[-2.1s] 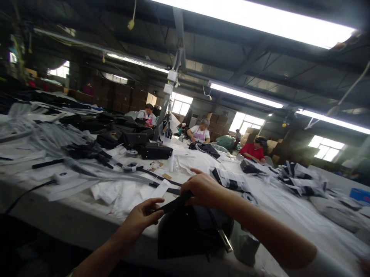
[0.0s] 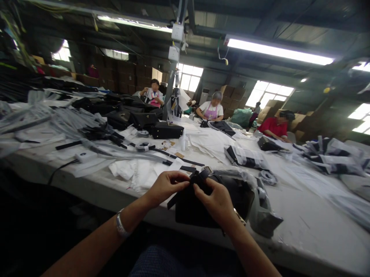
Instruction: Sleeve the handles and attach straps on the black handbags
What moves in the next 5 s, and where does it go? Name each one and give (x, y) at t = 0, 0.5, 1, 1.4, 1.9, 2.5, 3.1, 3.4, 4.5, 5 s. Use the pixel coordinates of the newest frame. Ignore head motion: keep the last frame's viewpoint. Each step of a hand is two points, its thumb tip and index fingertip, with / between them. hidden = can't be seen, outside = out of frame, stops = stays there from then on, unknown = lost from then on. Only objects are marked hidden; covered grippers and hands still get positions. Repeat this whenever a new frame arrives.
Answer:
black handbag with wrapped strap: (208, 200) (208, 200) (207, 201) (212, 201) (210, 200) (217, 209) (228, 213) (227, 215) (217, 191) (214, 187)
left hand: (190, 184)/(191, 181) (193, 186)/(192, 185) (190, 188)/(189, 185) (193, 190)/(190, 188) (192, 178)/(196, 172) (223, 168)/(221, 175) (207, 177)/(204, 187) (194, 164)/(203, 170) (187, 165)/(188, 159) (172, 182)/(173, 178)
right hand: (195, 185)/(193, 182) (196, 187)/(194, 180) (195, 189)/(193, 183) (195, 191)/(193, 183) (205, 179)/(198, 171) (228, 174)/(221, 170) (286, 141)/(267, 139) (253, 154)/(238, 146) (242, 162)/(235, 164) (178, 205)/(180, 193)

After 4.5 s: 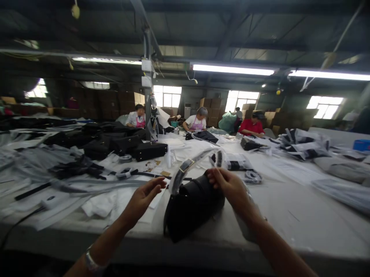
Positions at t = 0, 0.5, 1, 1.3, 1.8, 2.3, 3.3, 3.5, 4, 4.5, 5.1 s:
black handbag with wrapped strap: (194, 206) (198, 202) (199, 202) (200, 202) (202, 198) (201, 200) (202, 200) (202, 200) (201, 200) (202, 197) (200, 197)
translucent plastic sleeve: hidden (159, 190) (157, 195) (136, 197) (134, 252) (150, 252) (131, 266) (131, 267) (138, 262) (161, 220) (157, 222)
left hand: (162, 186)/(165, 179) (157, 207)/(158, 201) (150, 195)/(152, 196) (141, 186)/(139, 186) (127, 241)/(138, 222) (149, 226)/(151, 223) (139, 252)/(138, 258) (138, 253)/(139, 256) (145, 245)/(148, 244) (171, 200)/(172, 205) (169, 191)/(172, 192)
right hand: (211, 172)/(208, 174) (159, 233)/(165, 218) (161, 221)/(154, 226) (159, 226)/(156, 223) (156, 232)/(148, 230) (157, 229)/(150, 235) (156, 228)/(151, 227) (156, 228)/(152, 227) (156, 227)/(151, 230) (170, 215)/(164, 219) (169, 204)/(164, 215)

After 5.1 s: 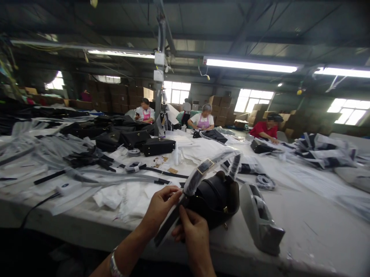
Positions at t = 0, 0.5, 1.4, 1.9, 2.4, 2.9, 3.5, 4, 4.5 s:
black handbag with wrapped strap: (213, 200) (212, 201) (215, 200) (212, 205) (212, 207) (210, 206) (212, 208) (214, 203) (217, 208)
translucent plastic sleeve: (169, 223) (169, 223) (168, 230) (178, 212) (182, 212) (182, 212) (181, 213) (175, 219) (182, 223)
left hand: (181, 191)/(183, 192) (174, 209)/(174, 210) (158, 236)/(163, 231) (185, 214)/(178, 213) (187, 218)/(179, 214) (187, 217)/(179, 213) (185, 220)/(180, 215) (182, 223)/(180, 219) (183, 221)/(181, 239)
right hand: (180, 205)/(174, 215) (180, 206)/(177, 221) (182, 206)/(181, 227) (210, 213)/(206, 223) unknown

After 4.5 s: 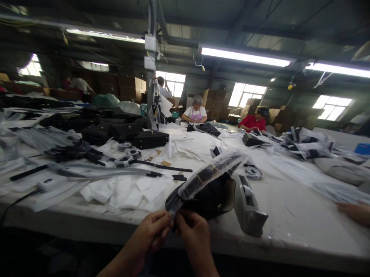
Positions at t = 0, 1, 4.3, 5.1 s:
translucent plastic sleeve: (158, 189) (158, 189) (167, 182) (160, 244)
left hand: (173, 211)/(172, 227) (173, 212)/(170, 227) (163, 186)/(162, 181) (174, 229)/(173, 234)
right hand: (175, 211)/(172, 214) (184, 198)/(171, 206) (184, 230)/(179, 229) (178, 226)/(171, 229)

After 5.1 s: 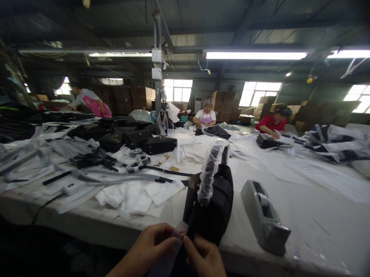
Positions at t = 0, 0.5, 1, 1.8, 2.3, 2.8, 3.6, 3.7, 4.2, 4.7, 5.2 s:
translucent plastic sleeve: (166, 255) (160, 259) (154, 266) (159, 272) (181, 253) (187, 238) (193, 218) (195, 216) (188, 233) (196, 217) (187, 211)
left hand: (180, 240)/(179, 244) (168, 247)/(161, 250) (160, 260)/(157, 257) (166, 257)/(166, 254) (189, 226)/(191, 229) (191, 207)/(194, 208) (193, 224)/(196, 221) (190, 226)/(197, 220) (181, 263)/(189, 258) (200, 220)/(198, 223) (191, 214)/(187, 213)
right hand: (184, 237)/(178, 239) (187, 242)/(183, 264) (191, 228)/(185, 230) (184, 228)/(180, 224) (201, 231)/(193, 243) (197, 211)/(197, 229) (196, 206)/(197, 228) (200, 205)/(197, 226) (196, 211)/(198, 232) (202, 216)/(201, 236) (278, 210)/(271, 217)

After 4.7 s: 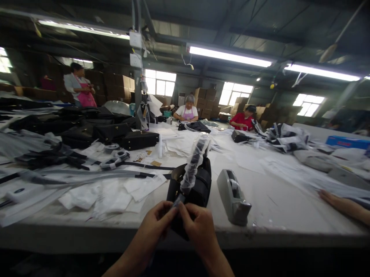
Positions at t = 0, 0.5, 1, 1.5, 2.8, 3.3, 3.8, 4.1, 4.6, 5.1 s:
black handbag with wrapped strap: (191, 191) (189, 194) (189, 193) (187, 196) (186, 192) (186, 192) (185, 193) stops
translucent plastic sleeve: (176, 205) (167, 202) (168, 203) (167, 206) (168, 215) (170, 216) (169, 216) (169, 218) (169, 218) (166, 216)
left hand: (179, 208)/(178, 211) (171, 204)/(168, 204) (173, 205)/(168, 206) (171, 208)/(167, 209) (168, 210)/(168, 225) (171, 214)/(167, 233) (168, 216)/(166, 234) (167, 218)/(166, 236) (166, 219)/(167, 237) (166, 207)/(170, 222)
right hand: (181, 204)/(181, 222) (243, 192)/(238, 198) (252, 197)/(246, 198) (239, 220)/(237, 221) (173, 214)/(169, 222) (172, 216)/(167, 223) (174, 217)/(163, 217) (176, 204)/(161, 210) (175, 215)/(161, 212) (187, 214)/(182, 214)

